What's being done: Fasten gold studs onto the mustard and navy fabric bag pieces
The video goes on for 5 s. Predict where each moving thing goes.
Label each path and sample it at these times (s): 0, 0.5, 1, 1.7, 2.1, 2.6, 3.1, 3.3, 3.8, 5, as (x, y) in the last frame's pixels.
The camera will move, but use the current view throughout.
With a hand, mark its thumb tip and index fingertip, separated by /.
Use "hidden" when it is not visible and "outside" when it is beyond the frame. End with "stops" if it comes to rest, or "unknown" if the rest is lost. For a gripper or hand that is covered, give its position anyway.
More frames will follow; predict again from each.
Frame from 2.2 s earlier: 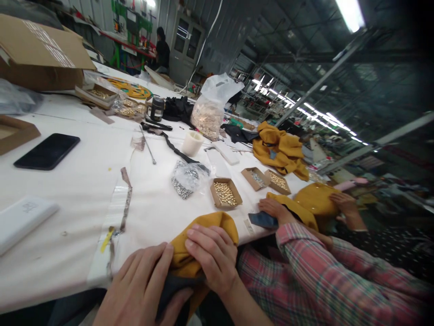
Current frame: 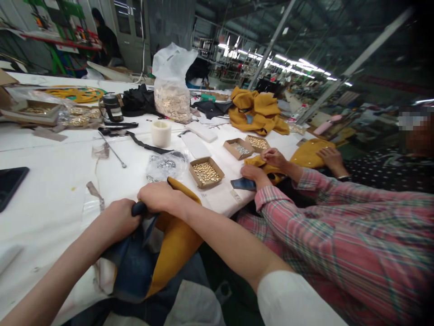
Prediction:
left hand: (137, 212)/(136, 220) (136, 217)/(138, 219) (131, 215)/(135, 216) (133, 219)/(134, 220) (137, 219)/(134, 222) (136, 218)/(135, 220) (141, 221)/(137, 223) (140, 222)/(138, 222) (137, 222)/(133, 224) (136, 220)/(133, 222)
right hand: (148, 211)/(145, 205) (147, 207)/(145, 207) (148, 217)/(146, 217) (167, 245)/(153, 225) (167, 246)/(154, 222) (167, 248)/(155, 223) (169, 246)/(155, 223) (164, 254)/(154, 223) (161, 250)/(154, 218) (153, 248)/(151, 217)

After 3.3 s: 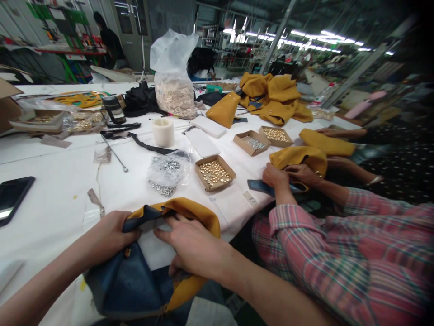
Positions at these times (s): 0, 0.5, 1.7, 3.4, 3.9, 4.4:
mustard and navy fabric bag piece: (149, 265) (149, 267) (149, 261) (157, 250) (161, 254) (172, 247)
left hand: (141, 234)/(140, 233) (137, 233)/(135, 235) (137, 231)/(134, 232) (135, 234)/(140, 232) (139, 231)/(143, 226) (148, 230)/(144, 226)
right hand: (167, 271)/(156, 234) (164, 266)/(156, 228) (155, 264)/(153, 227) (171, 244)/(180, 241) (183, 190)/(185, 177) (173, 171)/(175, 166)

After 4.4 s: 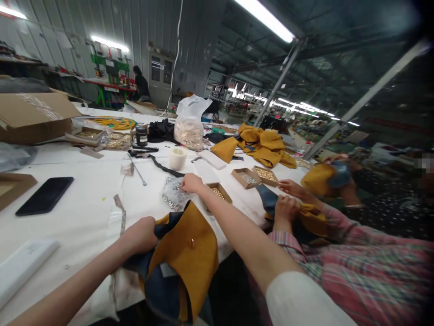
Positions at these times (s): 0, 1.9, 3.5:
mustard and navy fabric bag piece: (175, 258) (169, 262) (167, 266)
left hand: (156, 239)/(153, 235) (156, 240)/(150, 243) (154, 242)/(152, 246)
right hand: (182, 191)/(184, 188) (165, 212)/(162, 215) (157, 241)/(152, 244)

